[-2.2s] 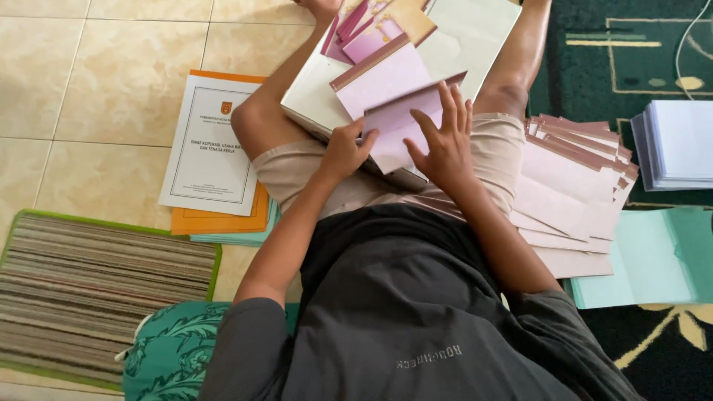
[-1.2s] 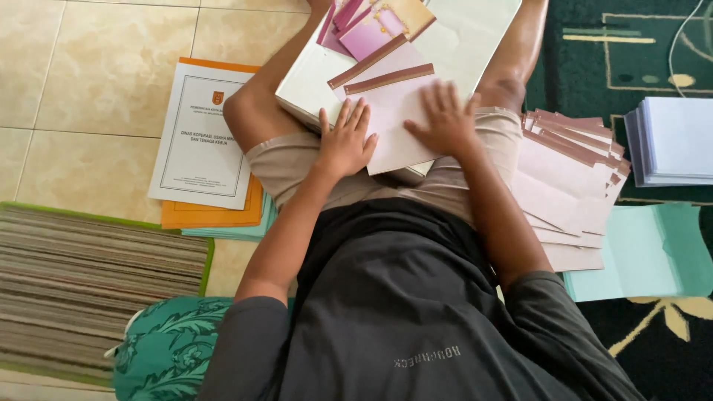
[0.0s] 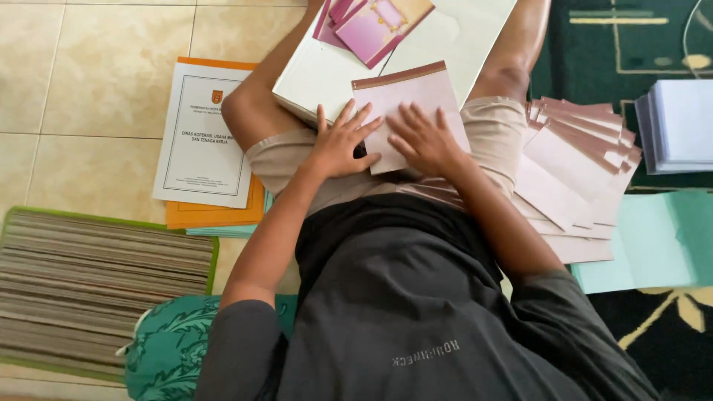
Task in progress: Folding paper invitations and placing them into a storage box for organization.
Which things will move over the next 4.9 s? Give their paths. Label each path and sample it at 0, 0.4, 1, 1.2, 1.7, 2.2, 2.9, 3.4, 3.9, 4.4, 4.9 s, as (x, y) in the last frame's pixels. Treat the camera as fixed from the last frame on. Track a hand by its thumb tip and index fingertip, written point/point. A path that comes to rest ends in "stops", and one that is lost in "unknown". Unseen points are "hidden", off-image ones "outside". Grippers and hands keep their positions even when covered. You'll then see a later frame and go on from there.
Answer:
pink and gold invitation card: (410, 116) (409, 110) (515, 115) (575, 167) (564, 167) stops
pink and gold invitation card: (384, 20) (384, 20) (384, 20) (385, 17) (396, 49) (430, 115) (399, 92) (396, 97) (376, 122) (385, 133) (418, 135)
pink and gold invitation card: hidden hidden hidden hidden hidden hidden (419, 137) (416, 137) (458, 37) (457, 43) (457, 43)
left hand: (380, 158)/(381, 120) (433, 158)/(428, 128) (381, 106)/(365, 76) (388, 69)/(368, 27) (402, 105)/(374, 80) (394, 146)/(391, 144) (387, 116)/(378, 85) (401, 123)/(396, 99) (373, 151)/(370, 112) (391, 150)/(388, 119) (374, 130)/(367, 102)
right hand: (399, 142)/(395, 117) (432, 109)/(431, 83) (546, 143)/(551, 134) (585, 190)/(587, 188) (539, 151)/(551, 143) (486, 140)/(490, 133) (415, 165)/(418, 143) (405, 177)/(413, 145) (441, 66)/(453, 54) (402, 135)/(399, 108) (455, 141)/(463, 124)

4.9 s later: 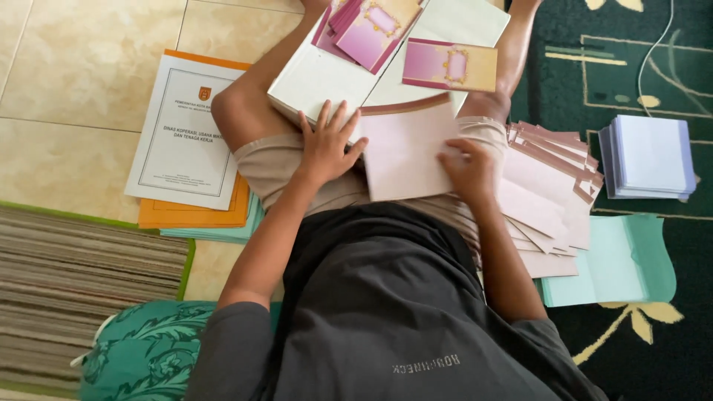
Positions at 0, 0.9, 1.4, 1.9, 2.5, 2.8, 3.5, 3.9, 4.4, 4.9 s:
pink and gold invitation card: (410, 148) (543, 190) (543, 190) (543, 190) (543, 190) hidden hidden hidden hidden hidden
pink and gold invitation card: (450, 66) (406, 130) (399, 137) (386, 121) (396, 106) (465, 132) (549, 192) stops
pink and gold invitation card: (378, 28) (378, 28) (378, 28) (378, 28) (378, 28) (378, 28) (411, 94) (417, 128) (386, 124) (390, 129)
left hand: (367, 141)/(360, 114) (369, 166)/(375, 152) (358, 125)/(358, 111) (385, 158)/(387, 132) (359, 137)/(354, 103) (363, 119)/(360, 97) (378, 159)/(379, 126) (369, 125)/(373, 127) (391, 172)/(403, 140) (346, 128)/(345, 103)
right hand: (443, 156)/(451, 139) (505, 163)/(515, 148) (405, 169)/(405, 157) (393, 170)/(401, 150) (385, 115)/(401, 85) (471, 145)/(504, 125) (509, 152)/(524, 145) (424, 179)/(425, 168) (397, 160)/(399, 133) (354, 171)/(351, 136)

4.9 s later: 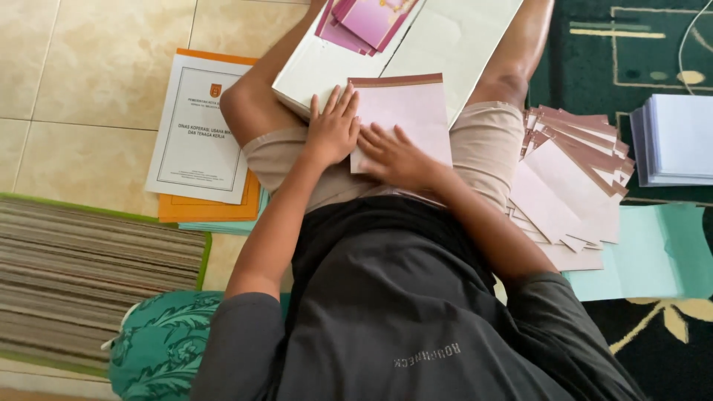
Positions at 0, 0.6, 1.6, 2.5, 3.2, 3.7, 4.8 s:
pink and gold invitation card: (400, 123) (488, 119) (546, 171) (546, 171) (546, 171) hidden hidden
pink and gold invitation card: (377, 16) (377, 16) (402, 102) (388, 92) (398, 107) (564, 168) (542, 170)
pink and gold invitation card: hidden hidden outside outside outside (378, 17) (389, 116)
left hand: (358, 120)/(357, 94) (371, 96)/(362, 64) (388, 148)/(392, 130) (398, 142)/(399, 117) (377, 114)/(374, 85) (395, 68)/(380, 35) (343, 103)/(340, 105)
right hand: (365, 165)/(363, 128) (505, 136)/(521, 119) (531, 128)/(505, 117) (401, 157)/(404, 143) (413, 131)/(433, 95) (549, 189)/(582, 186) (401, 163)/(406, 133)

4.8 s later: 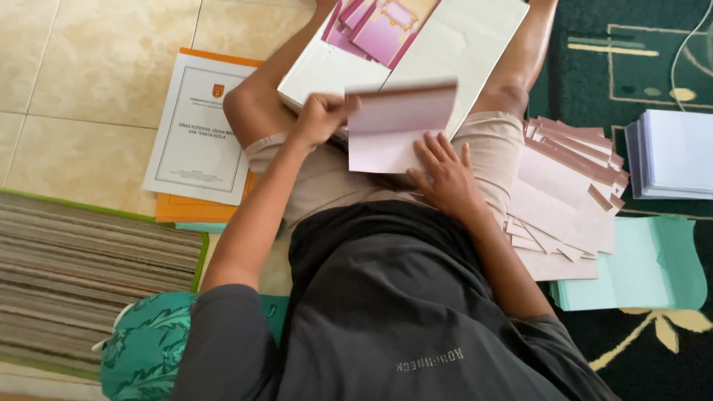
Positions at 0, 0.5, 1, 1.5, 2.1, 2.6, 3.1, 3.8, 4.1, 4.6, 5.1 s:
pink and gold invitation card: (400, 126) (394, 120) (395, 121) (569, 185) (564, 196) (564, 196) (564, 196) hidden hidden hidden hidden
pink and gold invitation card: (392, 25) (392, 25) (392, 25) (400, 21) (423, 116) (410, 107) (409, 118) (531, 133) (561, 183) stops
pink and gold invitation card: hidden hidden hidden hidden (397, 20) (397, 20) (397, 20) (393, 19) (404, 56) (415, 106) (402, 96)
left hand: (353, 111)/(350, 112) (386, 132)/(376, 107) (369, 120)/(360, 92) (405, 74)/(395, 53) (394, 141)/(397, 136) (372, 72)/(361, 46) (383, 122)/(381, 98) (399, 77)/(387, 45) (413, 137)/(397, 88) (382, 136)/(383, 134) (356, 79)/(338, 58)
right hand: (409, 173)/(414, 143) (408, 171)/(414, 141) (416, 122)/(462, 91) (573, 199)/(580, 194) (504, 168)/(508, 160) (415, 159)/(413, 145) (403, 160)/(400, 144) (526, 161)/(563, 149) (543, 191)/(572, 193) (474, 163)/(464, 155) (409, 158)/(406, 137)

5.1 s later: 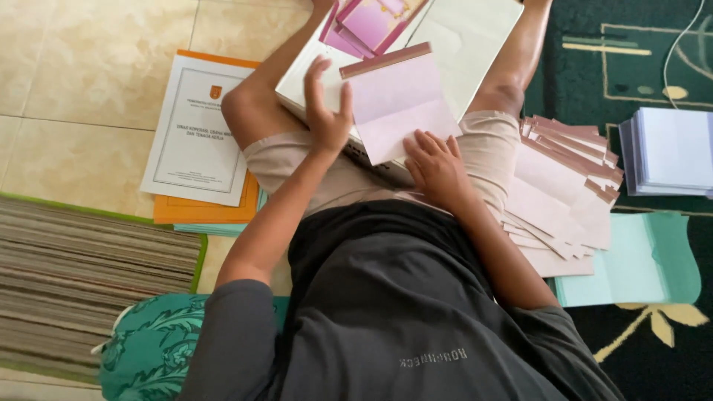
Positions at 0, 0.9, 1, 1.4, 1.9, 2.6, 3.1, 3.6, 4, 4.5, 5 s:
pink and gold invitation card: (400, 106) (436, 123) (472, 131) (557, 190) (558, 202) (558, 202) (558, 202) (558, 202) hidden hidden hidden
pink and gold invitation card: (379, 17) (379, 17) (379, 17) (378, 30) (406, 123) (408, 129) (403, 128) (452, 118) (558, 198) (561, 204) (561, 204)
pink and gold invitation card: hidden hidden hidden hidden hidden hidden hidden (389, 125) (403, 135) (415, 120) (404, 111)
left hand: (354, 89)/(336, 69) (379, 118)/(372, 92) (376, 94)/(367, 69) (392, 88)/(380, 63) (382, 176)/(388, 166) (355, 87)/(357, 76) (389, 132)/(382, 109) (387, 136)/(380, 99) (392, 185)/(399, 139) (389, 141)/(391, 136) (410, 133)/(406, 106)
right hand: (407, 167)/(404, 145) (444, 134)/(484, 102) (483, 147)/(521, 116) (547, 199)/(578, 190) (531, 157)/(558, 141) (410, 166)/(410, 148) (406, 171)/(409, 146) (448, 136)/(484, 105) (548, 208)/(580, 201) (475, 174)/(474, 158) (413, 167)/(411, 148)

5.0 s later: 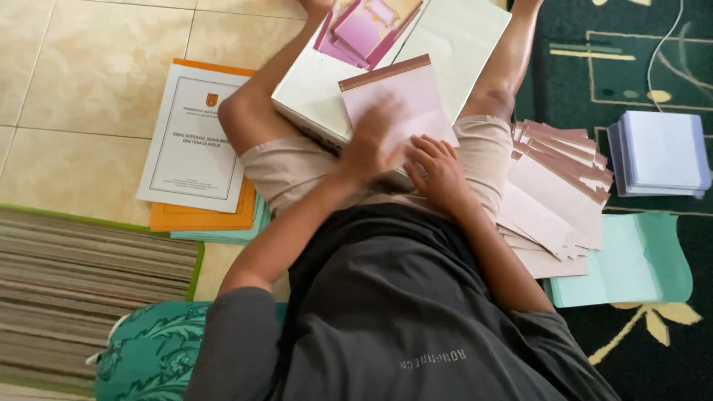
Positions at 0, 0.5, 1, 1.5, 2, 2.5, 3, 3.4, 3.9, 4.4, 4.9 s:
pink and gold invitation card: (399, 111) (400, 129) (510, 141) (554, 189) (545, 201) (545, 201) (545, 201) (545, 201) hidden hidden hidden
pink and gold invitation card: (373, 22) (373, 22) (372, 30) (380, 65) (415, 135) (398, 112) (392, 131) (415, 138) (559, 203) (548, 200) (548, 200)
pink and gold invitation card: hidden hidden hidden (368, 29) (368, 29) (368, 29) (368, 29) (368, 29) (376, 27) (403, 117) (399, 135)
left hand: (405, 134)/(400, 107) (373, 132)/(371, 108) (380, 91)/(374, 52) (396, 137)/(383, 105) (385, 142)/(385, 138) (411, 171)/(408, 142) (368, 130)/(373, 107) (377, 122)/(372, 100) (389, 74)/(379, 53) (382, 167)/(387, 144) (354, 106)/(360, 103)
right hand: (408, 168)/(406, 149) (387, 165)/(381, 142) (514, 165)/(540, 150) (535, 188)/(571, 183) (436, 189)/(432, 171) (403, 174)/(404, 147) (378, 152)/(383, 118) (435, 149)/(460, 116) (549, 217)/(576, 197) (500, 174)/(515, 149) (403, 176)/(408, 154)

